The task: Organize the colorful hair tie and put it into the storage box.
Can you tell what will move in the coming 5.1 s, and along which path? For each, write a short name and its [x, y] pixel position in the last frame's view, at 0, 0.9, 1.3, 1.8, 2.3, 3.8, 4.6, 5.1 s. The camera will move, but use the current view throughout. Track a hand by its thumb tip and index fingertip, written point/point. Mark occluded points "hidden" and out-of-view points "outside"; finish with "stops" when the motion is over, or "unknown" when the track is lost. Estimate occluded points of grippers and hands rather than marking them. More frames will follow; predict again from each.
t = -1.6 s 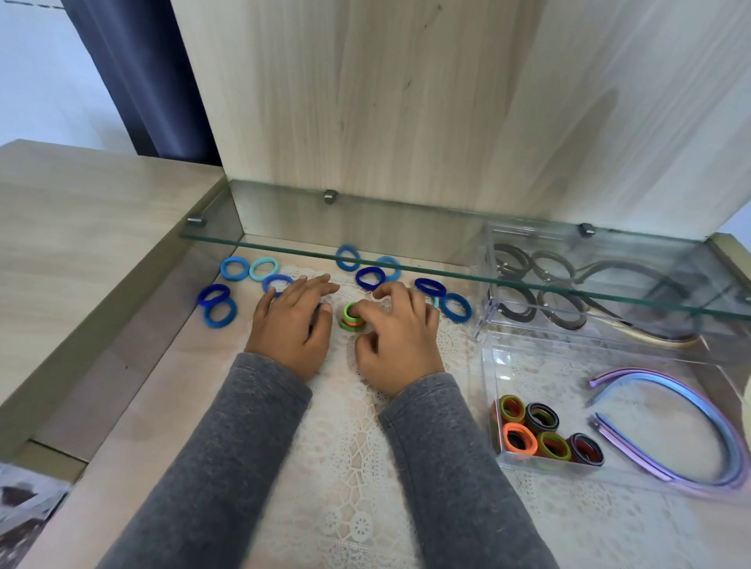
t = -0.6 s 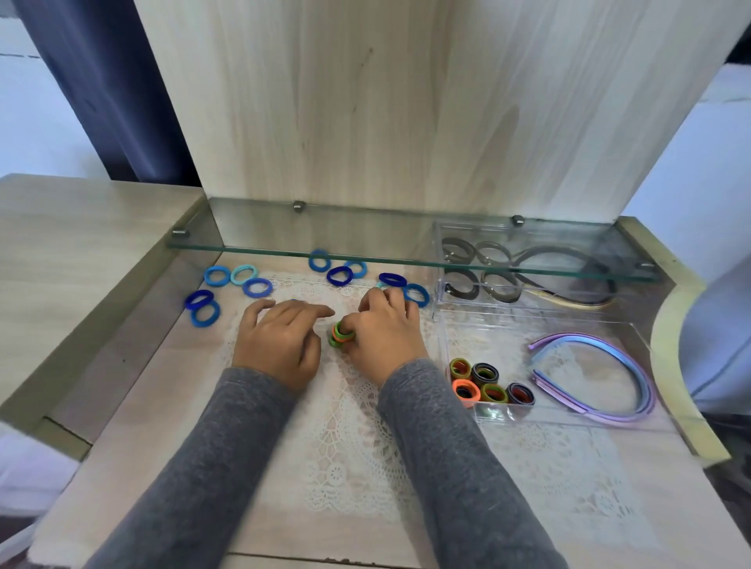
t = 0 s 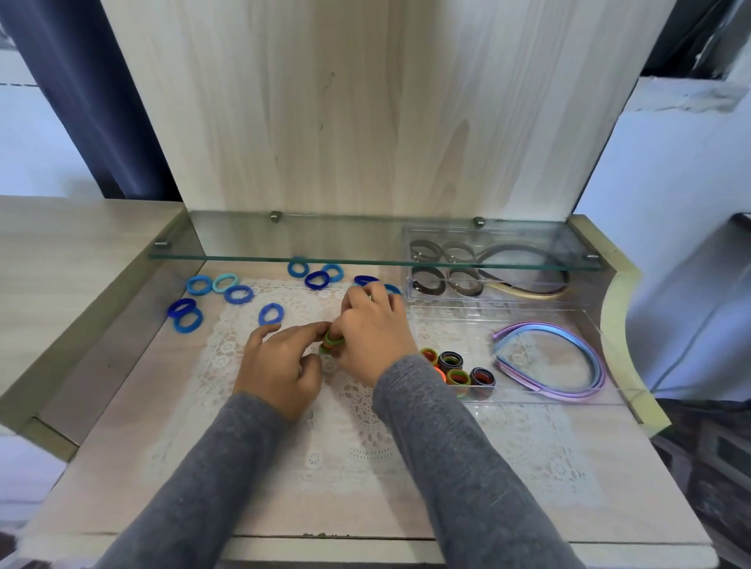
green and orange hair tie stack: [332, 345] [474, 343] [473, 353] stops
left hand: [308, 357]/[328, 326] [433, 337]/[464, 319] [433, 333]/[463, 326] [436, 334]/[462, 334] [445, 359]/[469, 354] [426, 325]/[442, 341] [376, 319]/[384, 312] [280, 328]/[274, 317]
right hand: [333, 338]/[328, 329] [468, 350]/[463, 336] [470, 350]/[459, 344] [491, 354]/[459, 350] [492, 353]/[465, 355] [503, 348]/[480, 354] [488, 323]/[459, 307] [327, 321]/[342, 293]

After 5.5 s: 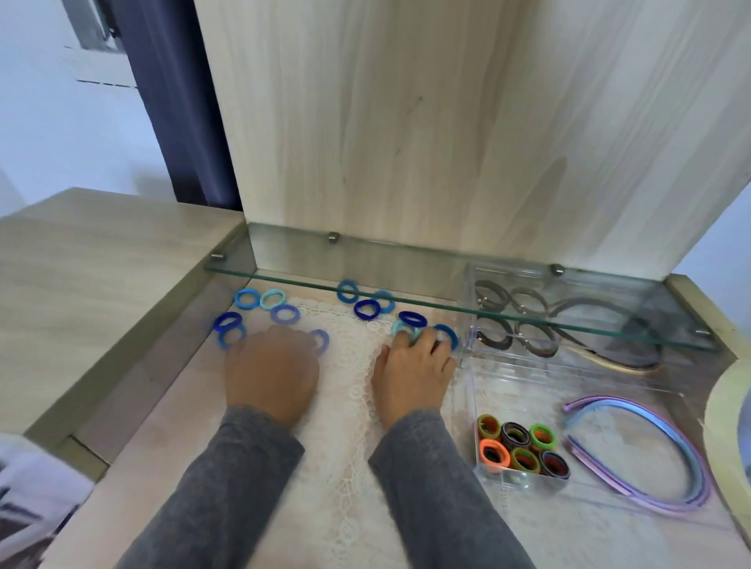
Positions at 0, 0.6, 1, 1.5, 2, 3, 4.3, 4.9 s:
periwinkle blue hair tie: [316, 343] [348, 369] [348, 369] [348, 369] [348, 369] [348, 369] [348, 369] [347, 376]
light turquoise hair tie: [404, 328] [380, 333] [350, 351] [353, 363] [356, 366] [349, 361] [350, 370] [350, 373]
periwinkle blue hair tie: [285, 314] [285, 314] [285, 315] [298, 327] [344, 352] [325, 344] [350, 366] [351, 368]
navy hair tie: [412, 318] [385, 323] [367, 340] stops
left hand: [308, 353]/[306, 347] [319, 357]/[326, 345] [270, 325]/[272, 310] [291, 331]/[293, 330] [344, 360]/[340, 359] [323, 350]/[322, 347] [322, 349]/[329, 340] [317, 355]/[307, 318]
right hand: [390, 358]/[404, 349] [389, 345]/[388, 339] [371, 370]/[361, 359] [373, 370]/[361, 357] [393, 363]/[374, 343] [361, 372]/[353, 365] [393, 374]/[366, 348] [373, 376]/[356, 362]

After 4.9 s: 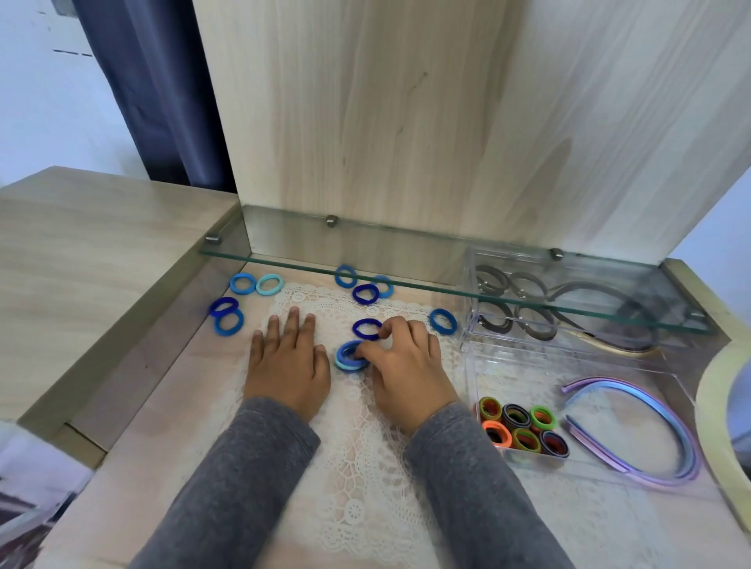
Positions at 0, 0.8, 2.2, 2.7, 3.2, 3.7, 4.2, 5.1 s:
periwinkle blue hair tie: [351, 361] [383, 379] [500, 384] [501, 394] [504, 394] [510, 394] [505, 395] [497, 393]
light turquoise hair tie: [351, 358] [382, 373] [495, 379] [496, 390] [501, 391] [507, 390] [504, 392] [497, 390]
periwinkle blue hair tie: [352, 353] [383, 368] [495, 374] [497, 385] [502, 386] [508, 387] [504, 388] [498, 386]
left hand: [317, 340]/[306, 303] [353, 381]/[375, 359] [455, 375]/[483, 350] [458, 380]/[485, 359] [487, 379]/[490, 382] [502, 372]/[494, 388] [494, 369]/[487, 390] [404, 339]/[405, 327]
right hand: [374, 361]/[357, 347] [388, 367]/[379, 359] [497, 386]/[485, 370] [530, 374]/[493, 379] [537, 386]/[515, 386] [525, 381]/[513, 384] [532, 379]/[516, 377] [537, 372]/[525, 368]

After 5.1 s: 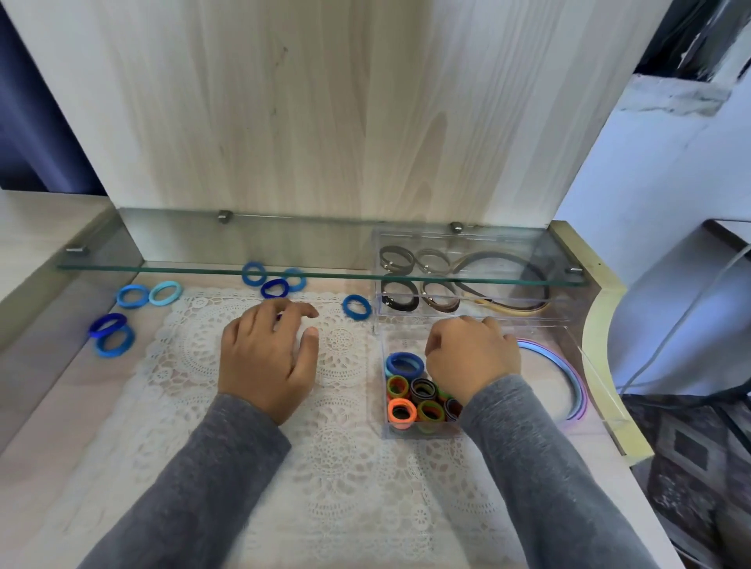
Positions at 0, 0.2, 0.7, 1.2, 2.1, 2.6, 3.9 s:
navy hair tie: [279, 325] [279, 325] [272, 341] [246, 351] stops
medium blue hair tie: [357, 307] [357, 307] [357, 307] [332, 300] [322, 312] [246, 330] [250, 350]
medium blue hair tie: [114, 340] [114, 340] [114, 340] [114, 340] [125, 340] [177, 330] [248, 345]
navy hair tie: [107, 325] [107, 325] [107, 325] [107, 325] [107, 325] [160, 323] [172, 328]
left hand: [305, 330]/[309, 317] [272, 347]/[276, 327] [260, 352]/[269, 350] [225, 357]/[229, 344] [121, 358]/[117, 348] [163, 349]/[171, 340] [218, 347]/[233, 341]
right hand: [438, 342]/[431, 340] [395, 318]/[389, 308] [318, 329]/[340, 286] [314, 331]/[319, 305] [324, 326]/[328, 307] [263, 343]/[257, 337] [289, 332]/[279, 323]

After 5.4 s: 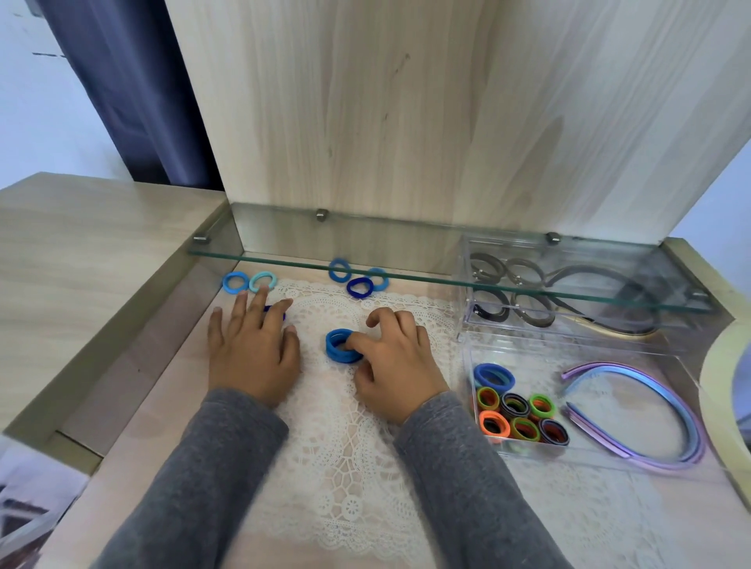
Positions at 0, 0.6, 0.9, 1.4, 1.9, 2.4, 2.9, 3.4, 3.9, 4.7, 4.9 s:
navy hair tie: [344, 351] [356, 364] [361, 371] [466, 349] [543, 367] [531, 380] [525, 381] [523, 383] [525, 384] [533, 385] [533, 385]
medium blue hair tie: [344, 346] [356, 359] [361, 366] [467, 345] [543, 363] [532, 376] [526, 378] [524, 380] [526, 381] [534, 381] [534, 381]
medium blue hair tie: [344, 341] [356, 353] [361, 360] [466, 339] [541, 357] [531, 371] [525, 373] [524, 376] [527, 377] [534, 378] [534, 378]
left hand: [286, 325]/[286, 297] [339, 376]/[343, 339] [348, 382]/[363, 346] [446, 359]/[471, 319] [489, 361]/[513, 331] [482, 362]/[506, 346] [483, 362]/[508, 348] [484, 363]/[507, 349] [481, 363]/[502, 347] [350, 339]/[348, 313] [305, 340]/[294, 318]
right hand: [363, 360]/[348, 340] [364, 360]/[354, 346] [373, 362]/[362, 349] [474, 352]/[461, 335] [553, 371]/[541, 355] [560, 379]/[524, 359] [543, 371]/[512, 356] [540, 376]/[508, 364] [555, 368]/[513, 361] [455, 345]/[433, 345] [385, 343]/[374, 327]

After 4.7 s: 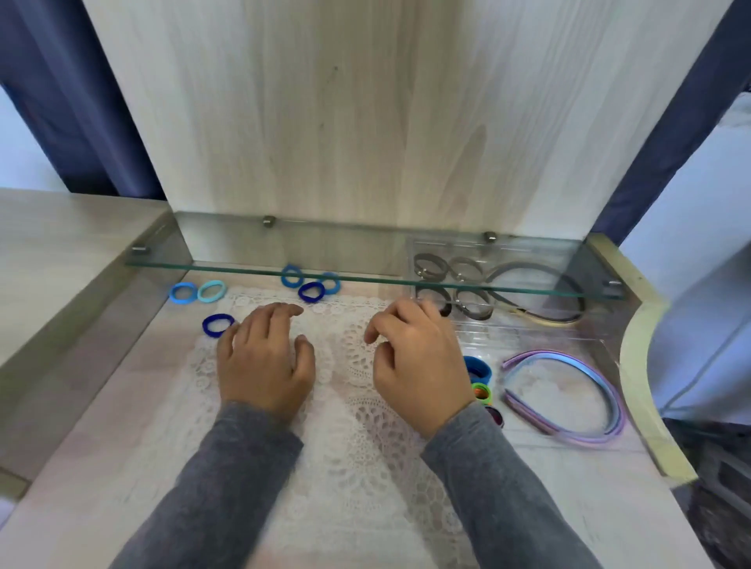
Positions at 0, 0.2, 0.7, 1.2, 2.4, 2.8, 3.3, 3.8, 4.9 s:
navy hair tie: [218, 325] [218, 325] [220, 326] [270, 335] [271, 337] [271, 337] [271, 337] [270, 338] [314, 359]
navy hair tie: [311, 292] [311, 292] [308, 292] [310, 296] [271, 327] [270, 332] [270, 332] [269, 334] [313, 355]
light turquoise hair tie: [211, 291] [211, 291] [211, 291] [211, 291] [220, 295] [247, 307] [269, 327] [269, 327] [314, 348]
left hand: [295, 341]/[293, 317] [251, 346]/[241, 325] [225, 330]/[210, 327] [260, 348]/[264, 341] [211, 308]/[212, 303] [238, 321]/[239, 319] [261, 347]/[261, 340] [233, 331]/[227, 298] [276, 370]/[307, 338]
right hand: [388, 340]/[371, 341] [327, 343]/[318, 328] [318, 314]/[320, 287] [314, 313]/[314, 306] [292, 329]/[282, 326] [305, 328]/[281, 315] [314, 324]/[293, 307] [296, 334]/[276, 329] [317, 355]/[311, 341]

